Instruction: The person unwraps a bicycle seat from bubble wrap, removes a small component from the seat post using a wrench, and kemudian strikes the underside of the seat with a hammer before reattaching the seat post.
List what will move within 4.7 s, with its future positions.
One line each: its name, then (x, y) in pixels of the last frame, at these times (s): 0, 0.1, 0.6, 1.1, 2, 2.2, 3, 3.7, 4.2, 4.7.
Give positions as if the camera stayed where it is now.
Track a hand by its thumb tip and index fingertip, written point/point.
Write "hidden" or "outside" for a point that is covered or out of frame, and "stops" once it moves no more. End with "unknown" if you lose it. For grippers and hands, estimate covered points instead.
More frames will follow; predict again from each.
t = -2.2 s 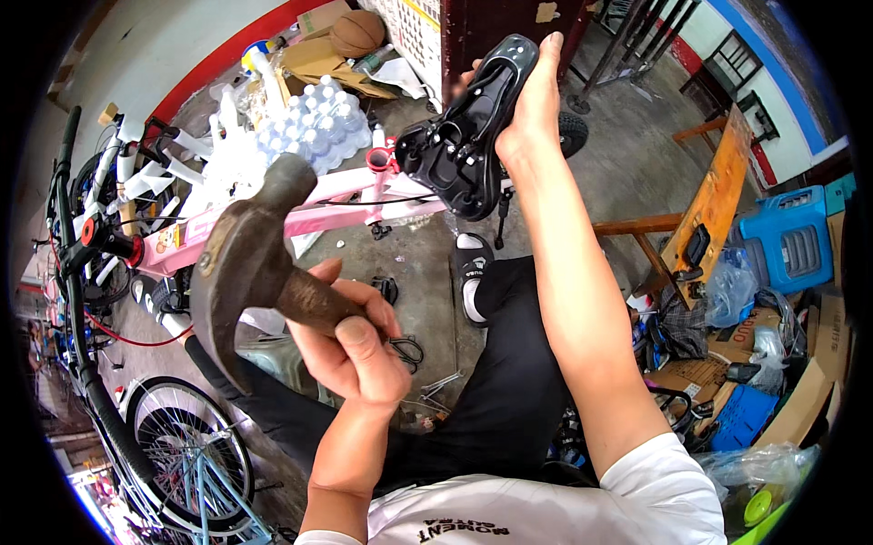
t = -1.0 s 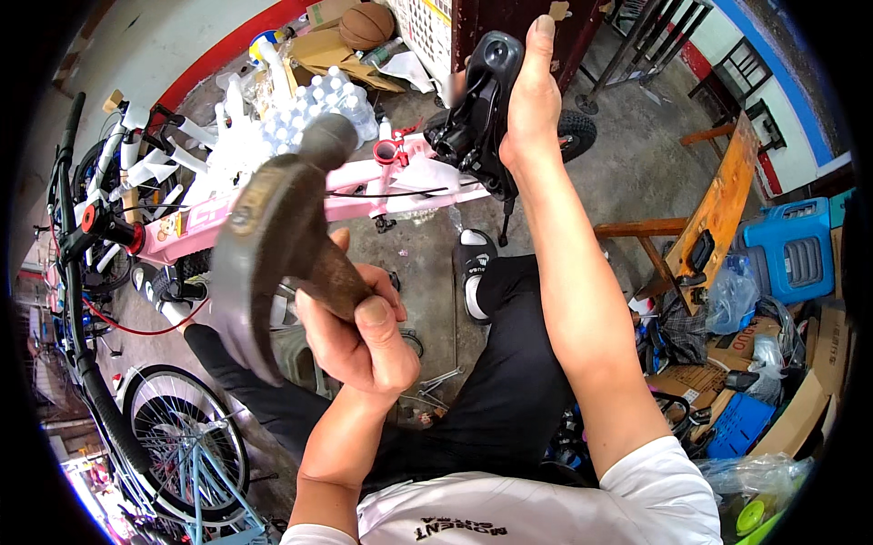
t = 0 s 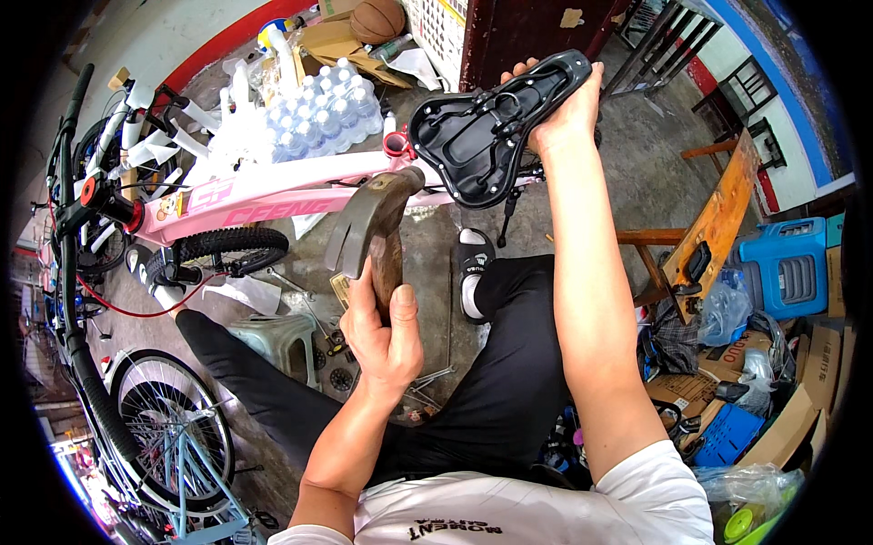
claw hammer with wooden handle: (383, 248) (390, 241) (435, 198) (415, 214) (409, 298) (412, 300) (397, 316) stops
black bicycle saddle: (494, 131) (497, 126) (501, 112) (493, 112) (494, 124) (502, 118) (492, 127) (497, 120) (504, 112) (501, 106)
black seat post: hidden hidden hidden hidden (378, 302) (378, 302) (378, 302) (376, 303) (409, 228) (421, 228)
left hand: (400, 284)/(381, 254) (403, 280)/(382, 249) (440, 232)/(417, 200) (427, 244)/(404, 211) (416, 323)/(402, 303) (418, 320)/(406, 305) (407, 330)/(396, 329) (373, 339)/(359, 340) (370, 316)/(348, 289) (393, 303)/(368, 280)
right hand: (601, 72)/(536, 59) (603, 62)/(535, 58) (572, 33)/(496, 59) (564, 29)/(488, 58) (609, 82)/(546, 62) (604, 54)/(547, 48) (583, 27)/(514, 34) (593, 39)/(516, 48) (582, 34)/(510, 53) (560, 33)/(489, 71)

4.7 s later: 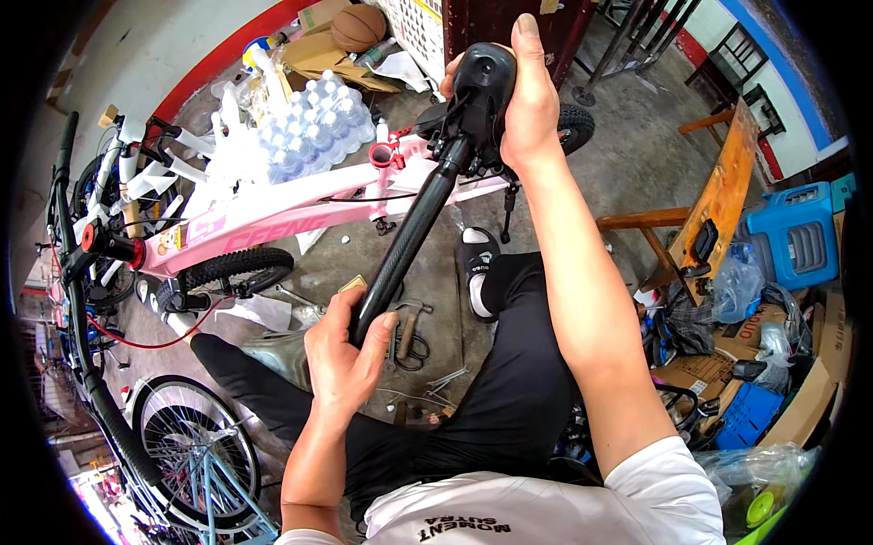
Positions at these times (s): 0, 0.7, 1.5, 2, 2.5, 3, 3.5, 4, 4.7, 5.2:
black bicycle saddle: (477, 106) (467, 110) (467, 106) (466, 112) (459, 115) (418, 86) (340, 68) (397, 92) (345, 113) (304, 130)
black seat post: (408, 241) (412, 247) (411, 230) (415, 234) (412, 238) (376, 246) (322, 244) (371, 238) (322, 256) (313, 263)
left hand: (392, 315)/(366, 294) (389, 295)/(408, 294) (404, 289)/(385, 266) (407, 289)/(400, 276) (407, 293)/(391, 274) (360, 312)/(386, 297) (309, 315)/(371, 304) (384, 305)/(376, 287) (329, 305)/(298, 288) (329, 304)/(320, 308)
right hand: (528, 21)/(461, 72) (518, 26)/(440, 78) (521, 23)/(452, 76) (514, 22)/(452, 81) (505, 26)/(436, 83) (472, 117)/(454, 52) (442, 135)/(429, 46) (565, 27)/outside (400, 179)/(399, 128) (363, 187)/(366, 118)

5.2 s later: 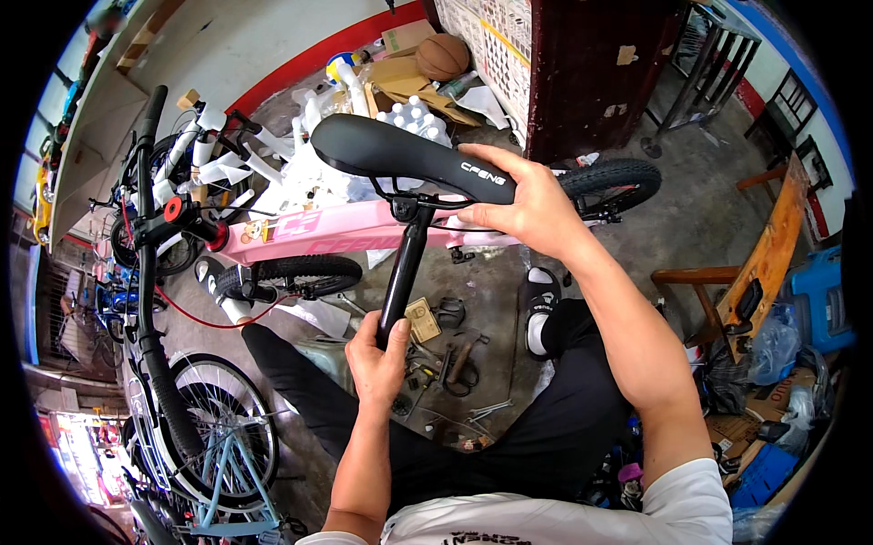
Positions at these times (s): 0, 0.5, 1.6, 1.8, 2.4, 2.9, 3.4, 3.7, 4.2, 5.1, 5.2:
black bicycle saddle: (412, 157) (418, 158) (445, 170) (436, 177) (420, 175) (417, 175) (393, 167) (387, 102) (498, 34) (518, 34) (500, 25)
black seat post: (402, 279) (397, 280) (392, 289) (392, 290) (386, 290) (386, 293) (386, 294) (410, 209) (475, 127) (482, 132) (477, 142)
left hand: (406, 319)/(393, 322) (400, 317)/(384, 320) (382, 324)/(364, 316) (386, 328)/(366, 324) (380, 328)/(362, 325) (387, 326)/(367, 325) (409, 286)/(399, 293) (447, 208)/(442, 226) (507, 151)/(493, 165) (512, 151)/(498, 166) (511, 168)/(497, 188)
right hand: (463, 218)/(468, 155) (469, 225)/(475, 157) (475, 226)/(476, 226) (467, 217)/(469, 221) (458, 215)/(460, 218) (461, 221)/(457, 217) (523, 184)/(459, 171) (566, 116)/(519, 139) (612, 112)/(571, 121) (576, 107)/(543, 110) (557, 125)/(519, 97)

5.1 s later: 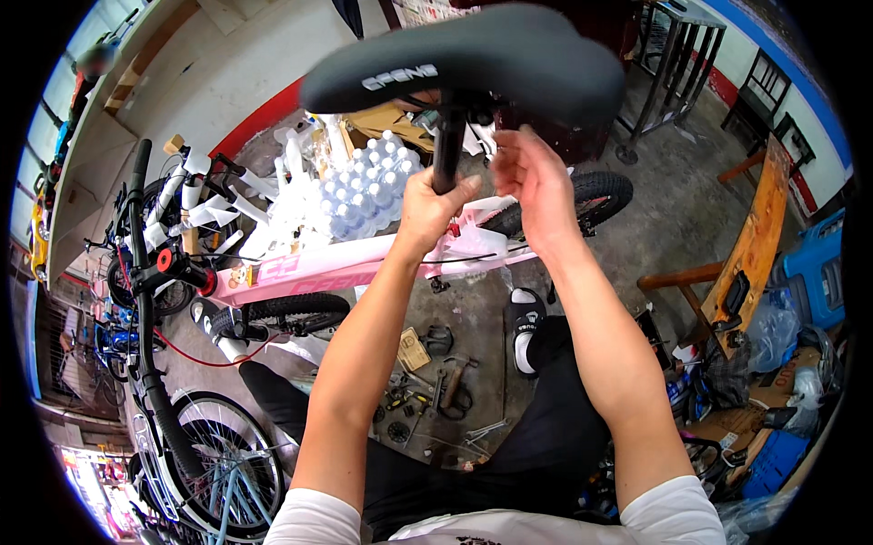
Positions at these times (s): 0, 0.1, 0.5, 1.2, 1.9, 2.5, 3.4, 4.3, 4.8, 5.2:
black bicycle saddle: (471, 65) (451, 60) (424, 143) (407, 146) (395, 157) (397, 148) (425, 152) (443, 141) (428, 127) (437, 132)
black seat post: (445, 166) (439, 177) (444, 261) (465, 268) (453, 253) (443, 241) (479, 246) (482, 251) (466, 241) (485, 239)
left hand: (475, 182)/(462, 198) (473, 199)/(462, 219) (482, 284)/(476, 280) (390, 215)/(355, 179) (191, 141)/(238, 125) (229, 132)/(273, 119) (229, 95)/(272, 93) (402, 162)/(399, 183) (292, 131)/(313, 133) (285, 71)/(315, 72)
right hand: (528, 133)/(498, 140) (501, 157)/(470, 132) (461, 174)/(411, 231) (424, 174)/(410, 222) (410, 172)/(406, 204) (428, 164)/(424, 195) (447, 161)/(437, 199) (453, 169)/(442, 206) (452, 156)/(439, 181) (454, 148)/(442, 178)

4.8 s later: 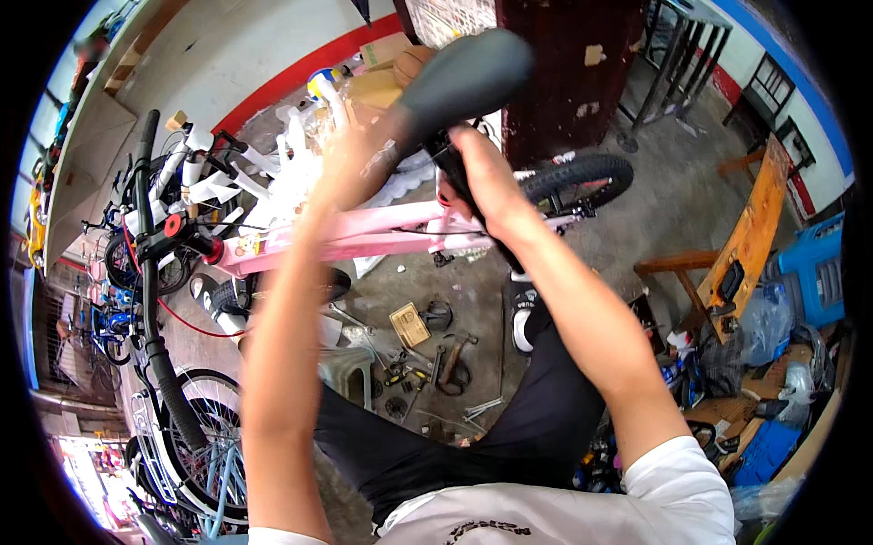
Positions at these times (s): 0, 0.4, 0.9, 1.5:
black bicycle saddle: (447, 101) (456, 106) (459, 101) (467, 100)
black seat post: (480, 211) (498, 210) (488, 216) (496, 220)
left hand: (315, 98)/(332, 103) (320, 36)/(340, 42) (423, 111)/(406, 93) (443, 178)/(421, 113)

